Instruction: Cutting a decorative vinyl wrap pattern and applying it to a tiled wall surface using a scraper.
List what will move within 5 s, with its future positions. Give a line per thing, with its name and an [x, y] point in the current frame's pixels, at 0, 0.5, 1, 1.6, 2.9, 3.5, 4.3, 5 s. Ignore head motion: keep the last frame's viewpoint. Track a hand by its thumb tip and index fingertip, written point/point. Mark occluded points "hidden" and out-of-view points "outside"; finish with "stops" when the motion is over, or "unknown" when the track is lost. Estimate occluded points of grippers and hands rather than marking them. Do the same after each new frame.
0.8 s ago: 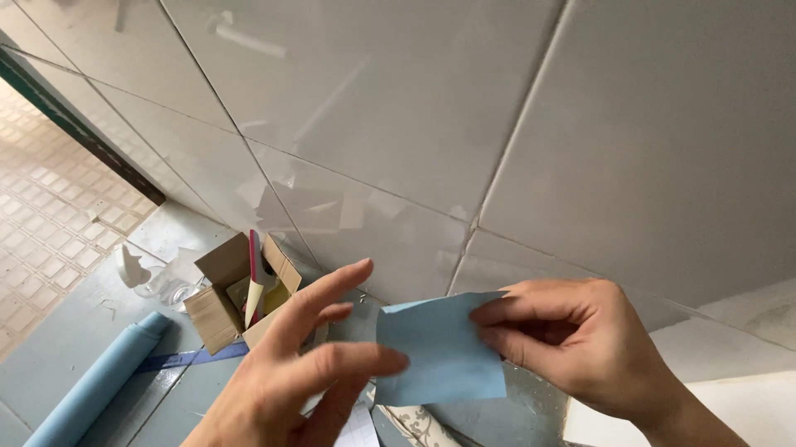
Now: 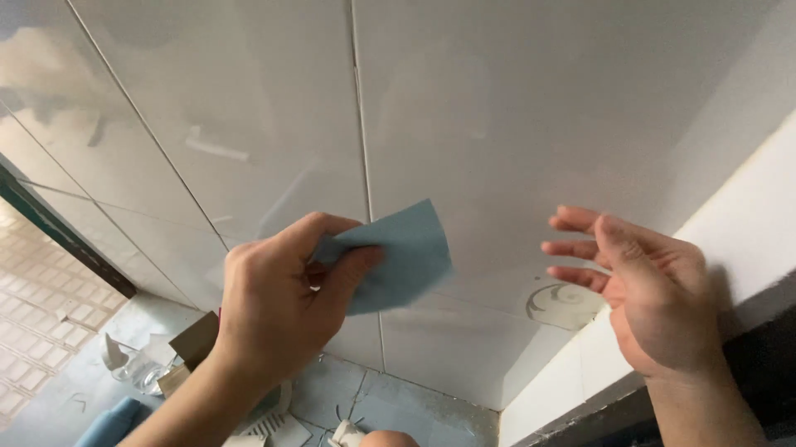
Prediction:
light blue vinyl square: [392, 261] [473, 262] [479, 232] [465, 224] [433, 240] [458, 234] [501, 299] [500, 284]
left hand: [368, 258]/[361, 245] [461, 275]/[462, 236] [450, 270]/[445, 236] [458, 214]/[474, 198] [429, 212]/[441, 208] [439, 216]/[453, 209] [488, 275]/[489, 269] [487, 274]/[483, 266]
right hand: [618, 217]/[576, 215] [512, 242]/[518, 221] [525, 204]/[532, 190] [491, 247]/[499, 197] [459, 261]/[474, 227] [475, 256]/[492, 243] [510, 344]/[543, 320] [509, 326]/[526, 322]

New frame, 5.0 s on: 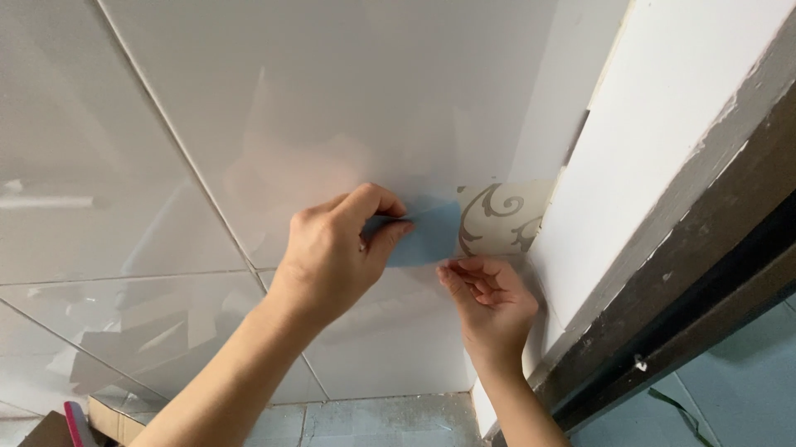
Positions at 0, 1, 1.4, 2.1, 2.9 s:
left hand: [398, 225]/[390, 216] [408, 217]/[402, 209] [406, 219]/[399, 214] [412, 210]/[401, 208] [404, 210]/[395, 207]
right hand: [443, 279]/[459, 268] [449, 271]/[479, 255] [448, 271]/[466, 265] [447, 267]/[460, 263] [441, 267]/[450, 254]

